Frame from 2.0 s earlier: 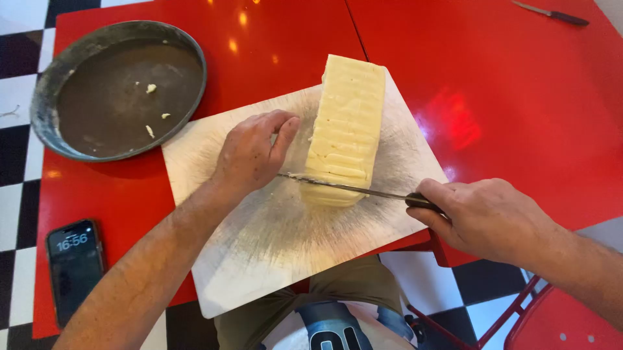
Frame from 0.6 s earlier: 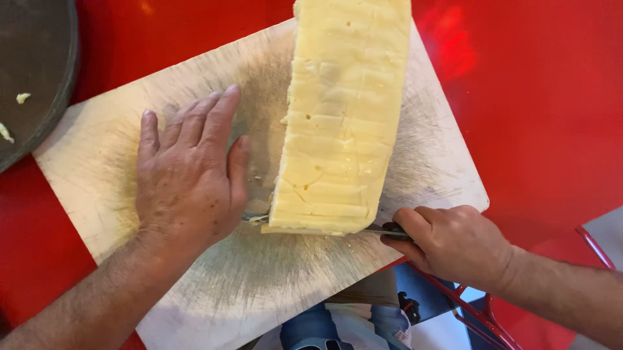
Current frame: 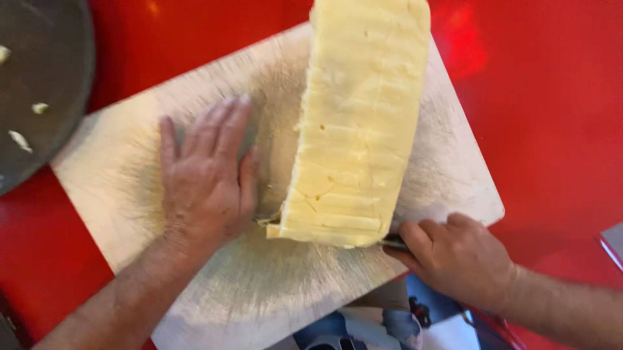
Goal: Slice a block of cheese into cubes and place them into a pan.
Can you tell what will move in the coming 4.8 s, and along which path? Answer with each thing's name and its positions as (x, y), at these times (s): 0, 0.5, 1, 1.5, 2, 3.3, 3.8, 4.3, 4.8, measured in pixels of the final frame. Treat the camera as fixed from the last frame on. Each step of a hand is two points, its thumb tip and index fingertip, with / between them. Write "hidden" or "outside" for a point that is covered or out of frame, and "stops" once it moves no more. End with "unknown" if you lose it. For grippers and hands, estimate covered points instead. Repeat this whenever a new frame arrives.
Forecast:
large black-handled chef's knife: (385, 243) (351, 251) (330, 233) (352, 251) (367, 247) (374, 243) (346, 233) (344, 255) (313, 198)
wrinkled cheese slice: (316, 239) (310, 224) (271, 285) (242, 277) stops
thick cheese slice: hidden hidden hidden hidden hidden (322, 237) (325, 247) (330, 238) (335, 225)
left hand: (254, 149)/(240, 97) (248, 216)/(240, 184) (241, 333)/(233, 304) (225, 265)/(203, 239) (275, 163)/(264, 151) (270, 144)/(262, 120) (267, 146)/(265, 121) (251, 156)/(244, 138) (281, 279)/(269, 254)
right hand: (395, 265)/(408, 244) (383, 280)/(382, 271) (401, 307)/(407, 293) (428, 294)/(453, 264) (426, 279)/(452, 257) (390, 259)/(411, 240) (390, 255)/(400, 225) (377, 274)/(381, 264) (400, 263)/(403, 273)

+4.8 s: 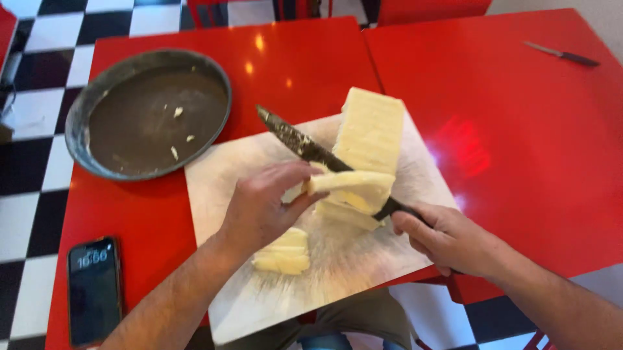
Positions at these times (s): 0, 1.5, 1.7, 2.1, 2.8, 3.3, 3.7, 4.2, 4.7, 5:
large black-handled chef's knife: (341, 170) (490, 187) (481, 183) (374, 208) (377, 200) (377, 199) (367, 200) (361, 203) stops
thick cheese slice: (354, 189) (368, 112) (362, 119) (380, 110) stops
left hand: (319, 195)/(315, 173) (375, 118)/(379, 100) (366, 142)/(367, 124) (327, 124)/(316, 125) (316, 133)/(314, 134) (315, 137)/(318, 138) (310, 129)/(308, 132) (312, 130)/(304, 130) (313, 129)/(307, 125) (311, 127)/(306, 123)
right hand: (398, 217)/(402, 235) (516, 218)/(504, 233) (528, 222)/(507, 234) (422, 237)/(438, 222) (416, 224)/(445, 217) (411, 223)/(440, 216) (403, 229)/(423, 217) (395, 230)/(413, 217) (394, 230)/(411, 220) (392, 236)/(406, 221)

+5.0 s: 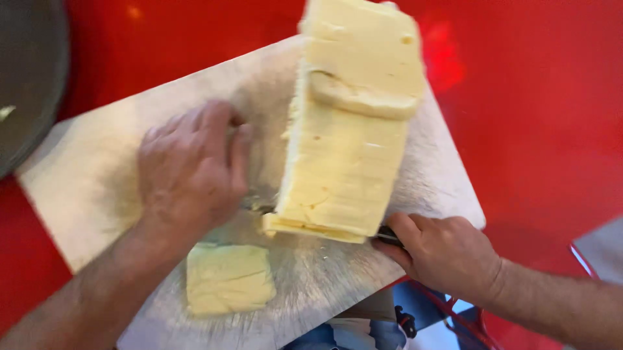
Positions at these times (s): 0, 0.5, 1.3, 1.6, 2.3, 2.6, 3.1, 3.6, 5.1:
large black-handled chef's knife: (336, 230) (326, 226) (365, 198) (512, 131) (280, 311) (257, 344) (254, 315) (245, 318) (267, 295)
thick cheese slice: (313, 230) (310, 232) (353, 329) (348, 136) (336, 114) stops
left hand: (239, 128)/(229, 121) (240, 144)/(227, 141) (297, 332)/(285, 295) (313, 120)/(292, 92) outside outside outside/(136, 335) outside/(125, 347) outside/(171, 332)
right hand: (378, 254)/(394, 229) (370, 253)/(370, 219) (421, 254)/(412, 267) (519, 205)/(493, 216) (353, 341)/(359, 314) (332, 342)/(342, 315) (330, 313)/(342, 294) (327, 319)/(338, 296) (322, 314)/(341, 329)

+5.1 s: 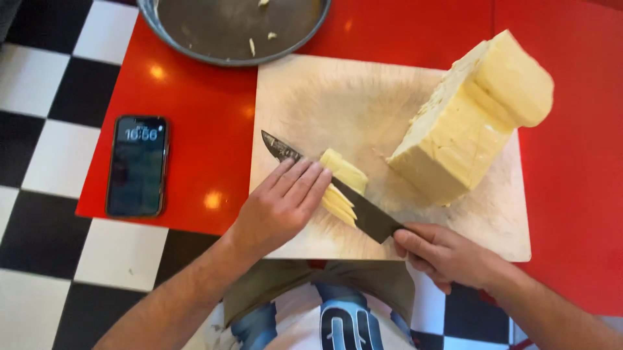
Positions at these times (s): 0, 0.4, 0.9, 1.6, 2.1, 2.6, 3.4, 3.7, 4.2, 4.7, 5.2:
large black-handled chef's knife: (360, 209) (377, 184) (365, 195) (359, 183) (359, 200) (379, 175) (365, 191) (371, 185) (370, 201) (387, 178) (401, 179)
wrinkled cheese slice: (341, 187) (341, 187) (341, 187) (341, 187) (335, 188) (335, 205) (323, 212) (323, 212) (323, 212) (337, 205) (333, 215)
left hand: (311, 197)/(327, 171) (315, 215)/(323, 189) (284, 183)/(294, 147) (283, 174)/(298, 138) (312, 185)/(333, 158) (315, 216)/(325, 193) (291, 164)/(306, 133) (285, 168)/(305, 132) (305, 167)/(327, 136) (326, 197)/(335, 183) (350, 184)/(365, 180)
right hand: (401, 237)/(406, 260) (415, 225)/(421, 217) (403, 232)/(420, 220) (398, 217)/(408, 206) (399, 217)/(407, 244) (418, 219)/(424, 217) (404, 226)/(407, 227) (408, 222)/(422, 213) (404, 225)/(408, 247) (417, 221)/(419, 244) (444, 234)/(437, 257)

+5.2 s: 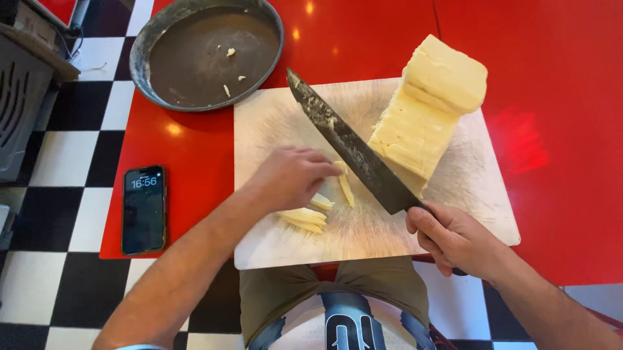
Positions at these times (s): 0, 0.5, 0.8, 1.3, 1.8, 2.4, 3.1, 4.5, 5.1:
large black-handled chef's knife: (368, 167) (389, 162) (381, 164) (362, 212) (355, 212) (347, 216) (346, 218) (336, 219) (346, 212)
wrinkled cheese slice: (311, 212) (311, 212) (309, 208) (318, 199) (315, 200) (305, 206) stops
left hand: (322, 180)/(335, 174) (314, 189)/(309, 180) (297, 234)/(319, 178) (329, 219)/(305, 178) (324, 211)/(305, 189) (279, 186)/(291, 166) (299, 201)/(288, 181) (259, 185)/(273, 166) (301, 221)/(296, 210)
right hand: (416, 211)/(416, 235) (438, 215)/(430, 235) (429, 218)/(419, 235) (394, 247)/(409, 241) (392, 251)/(404, 241) (383, 256)/(399, 247) (381, 255)/(396, 247) (372, 260)/(389, 250) (372, 248)/(381, 252)

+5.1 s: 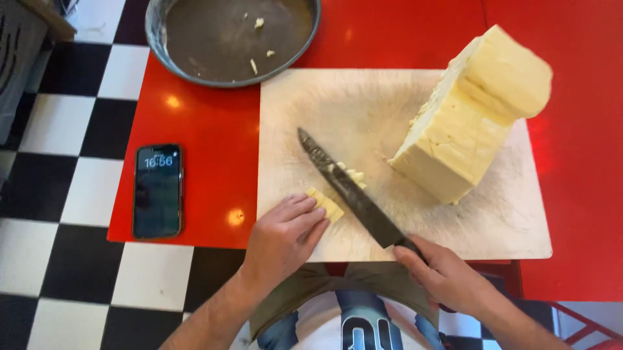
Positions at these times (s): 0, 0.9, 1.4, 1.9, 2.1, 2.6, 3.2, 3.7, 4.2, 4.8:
large black-handled chef's knife: (367, 211) (349, 218) (360, 205) (347, 229) (343, 227) (342, 228) (340, 231) (340, 229) (390, 205) (405, 201)
wrinkled cheese slice: (326, 203) (317, 199) (319, 208) (319, 204) (319, 204) (317, 205) (317, 206) (317, 206) (349, 205) (362, 195)
left hand: (326, 220)/(322, 208) (268, 183)/(288, 162) (319, 221)/(308, 214) (271, 190)/(282, 170) (272, 184)/(284, 169) (322, 230)/(312, 219) (277, 213)/(278, 184) (279, 207)/(288, 180) (343, 202)/(346, 188) (366, 174)/(372, 163)
right hand: (394, 251)/(401, 255) (384, 263)/(402, 254) (391, 258)/(398, 257) (385, 273)/(399, 261) (382, 273)/(398, 263) (378, 268)/(389, 258) (381, 274)/(394, 262) (380, 266)/(389, 257) (428, 238)/(427, 261) (457, 236)/(446, 261)

